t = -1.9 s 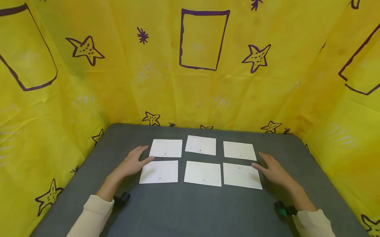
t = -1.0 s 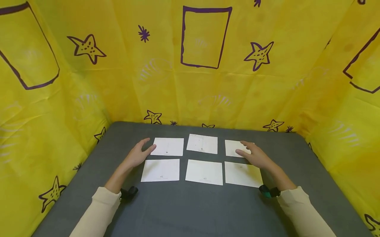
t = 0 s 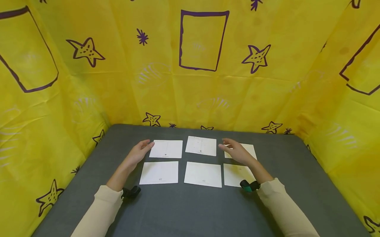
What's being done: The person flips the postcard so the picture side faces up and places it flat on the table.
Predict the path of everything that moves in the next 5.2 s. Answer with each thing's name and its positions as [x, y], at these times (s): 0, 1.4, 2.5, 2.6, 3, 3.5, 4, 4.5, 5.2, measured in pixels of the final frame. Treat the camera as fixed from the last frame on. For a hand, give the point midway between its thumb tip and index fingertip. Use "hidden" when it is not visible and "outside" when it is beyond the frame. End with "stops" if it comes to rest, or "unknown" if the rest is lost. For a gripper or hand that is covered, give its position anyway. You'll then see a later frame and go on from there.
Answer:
left hand: [148, 142] [150, 142] [150, 143] [150, 143] [151, 144] [151, 146] [150, 146] [148, 147] [147, 150]
right hand: [219, 144] [195, 143] [179, 144] [178, 144] [175, 146] [176, 148] [180, 148] [181, 151] [181, 152]

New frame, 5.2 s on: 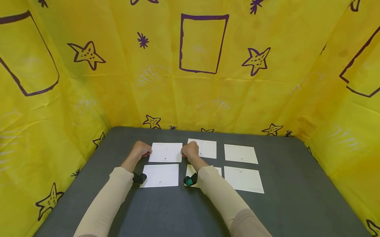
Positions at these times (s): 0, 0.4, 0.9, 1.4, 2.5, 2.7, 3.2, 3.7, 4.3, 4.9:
blue and white postcard with large characters: [166, 152] [166, 151] [166, 147] [167, 145] stops
left hand: [147, 153] [147, 151] [147, 145] [148, 143] [148, 140] [147, 139] [147, 138] [147, 138] [149, 141] [148, 142]
right hand: [181, 154] [181, 152] [180, 148] [180, 146] [181, 141] stops

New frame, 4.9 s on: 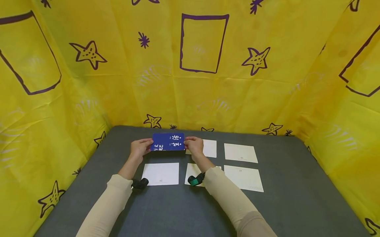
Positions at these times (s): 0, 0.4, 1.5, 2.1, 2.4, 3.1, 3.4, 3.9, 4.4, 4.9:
blue and white postcard with large characters: [168, 142] [167, 141] [167, 143] [166, 145] [166, 146] [166, 149] stops
left hand: [149, 141] [149, 141] [148, 142] [148, 146] [148, 147] [148, 150] [148, 150] [149, 147] [158, 143] [169, 142]
right hand: [182, 141] [181, 142] [180, 145] [179, 148] [179, 149] [179, 152] [179, 151] [180, 148] [189, 144] [194, 140]

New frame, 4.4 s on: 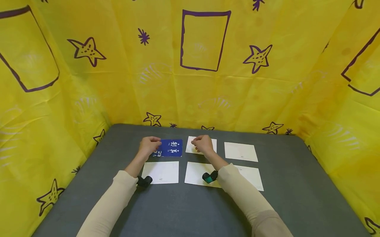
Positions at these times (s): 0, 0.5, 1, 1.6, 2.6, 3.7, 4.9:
left hand: [157, 142] [169, 141] [180, 143] [186, 144] stops
right hand: [189, 143] [194, 139] [204, 139] [211, 143] [213, 145] [216, 146] [217, 146]

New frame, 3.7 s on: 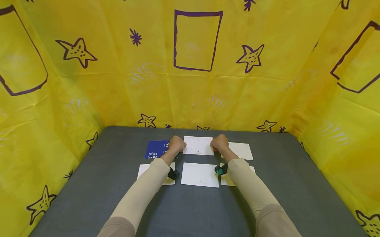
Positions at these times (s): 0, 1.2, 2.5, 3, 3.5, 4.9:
right hand: [211, 146] [212, 145] [212, 142] [213, 141] [214, 140] [216, 139]

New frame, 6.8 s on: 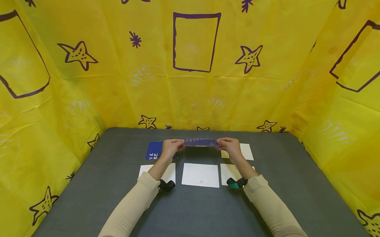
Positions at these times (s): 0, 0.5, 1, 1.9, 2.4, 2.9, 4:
blue and white postcard with small text: [201, 142] [201, 144] [201, 145] [202, 145] [201, 147] [200, 148] [200, 150]
left hand: [181, 142] [183, 143] [183, 143] [183, 145] [183, 147] [182, 148] [183, 150]
right hand: [216, 141] [215, 143] [216, 144] [215, 145] [214, 146] [213, 148] [213, 149]

